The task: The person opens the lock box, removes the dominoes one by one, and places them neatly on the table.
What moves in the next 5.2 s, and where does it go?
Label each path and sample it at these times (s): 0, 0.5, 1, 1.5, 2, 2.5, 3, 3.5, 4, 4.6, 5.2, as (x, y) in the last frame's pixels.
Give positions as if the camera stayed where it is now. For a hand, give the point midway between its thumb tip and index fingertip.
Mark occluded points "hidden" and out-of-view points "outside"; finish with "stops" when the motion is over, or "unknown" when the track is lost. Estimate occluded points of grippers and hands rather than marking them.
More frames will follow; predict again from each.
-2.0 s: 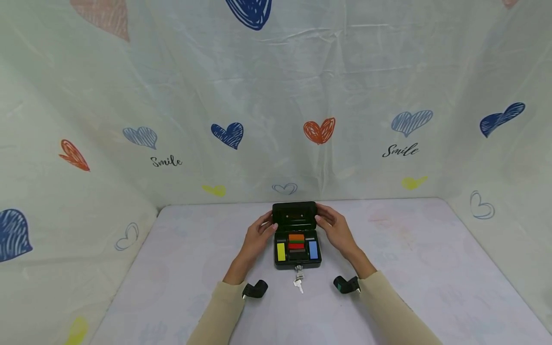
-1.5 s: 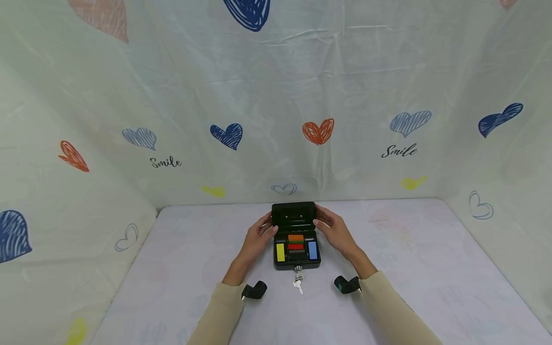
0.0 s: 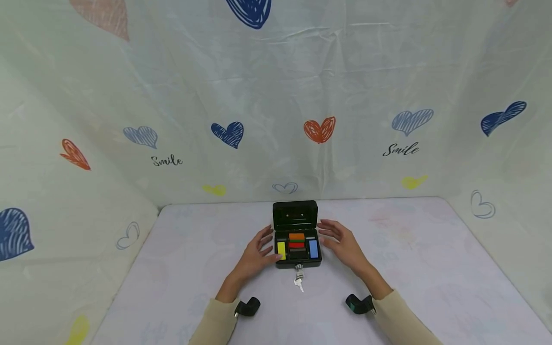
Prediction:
right hand: (318, 231) (318, 237) (316, 240) (315, 242) (313, 242) (313, 243) (313, 244) (312, 247) stops

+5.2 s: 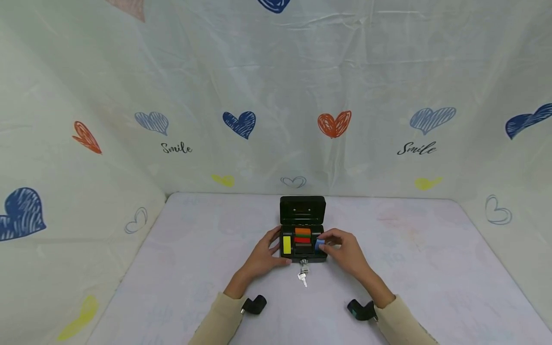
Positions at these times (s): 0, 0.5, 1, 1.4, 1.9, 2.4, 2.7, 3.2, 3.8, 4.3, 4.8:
blue domino: (320, 245) (321, 244) (327, 243) (334, 241) (344, 236) (352, 232) (353, 229) stops
right hand: (318, 246) (320, 242) (326, 239) (334, 237) (344, 233) (352, 229) (354, 225) stops

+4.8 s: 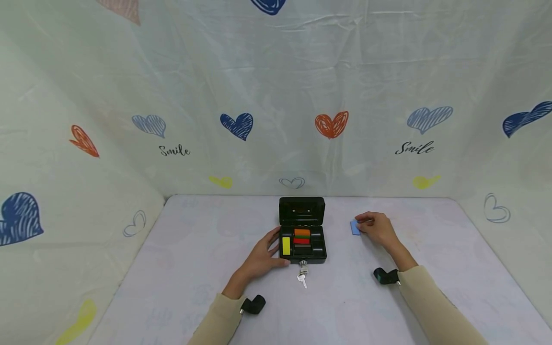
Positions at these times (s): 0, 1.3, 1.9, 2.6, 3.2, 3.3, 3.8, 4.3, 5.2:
right hand: (357, 225) (337, 237) (325, 242) (311, 245) (306, 244) (305, 245) (302, 243) (296, 242) (288, 241)

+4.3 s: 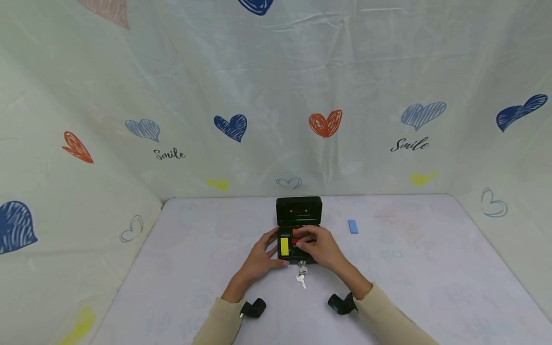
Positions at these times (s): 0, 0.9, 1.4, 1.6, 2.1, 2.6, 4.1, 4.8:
yellow domino: (285, 246) (285, 246) (285, 246) (285, 246) (284, 247) (284, 247) (309, 245) (324, 245)
right hand: (294, 242) (286, 242) (284, 243) (284, 244) (282, 246) (282, 246) (310, 241) (325, 242)

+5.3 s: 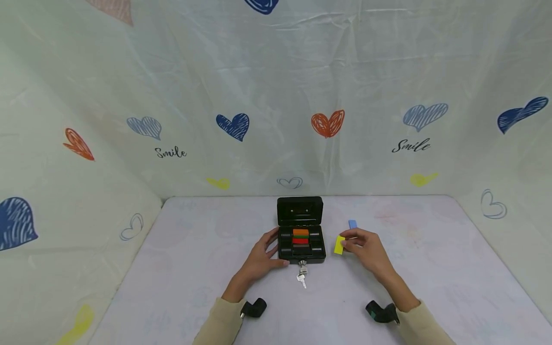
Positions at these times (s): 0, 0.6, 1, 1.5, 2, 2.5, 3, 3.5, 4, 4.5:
yellow domino: (339, 245) (349, 242) (352, 240) (357, 237) (360, 234) (363, 230) stops
right hand: (341, 242) (351, 239) (354, 237) (359, 234) (363, 231) (366, 226) stops

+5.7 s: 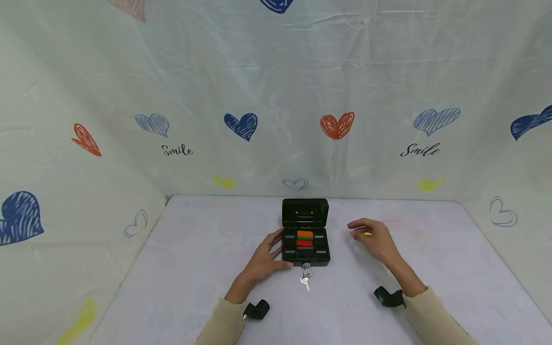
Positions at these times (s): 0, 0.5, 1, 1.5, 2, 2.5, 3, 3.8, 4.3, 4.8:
right hand: (350, 232) (339, 236) (330, 238) (321, 237) (311, 238) (307, 237) (305, 237) stops

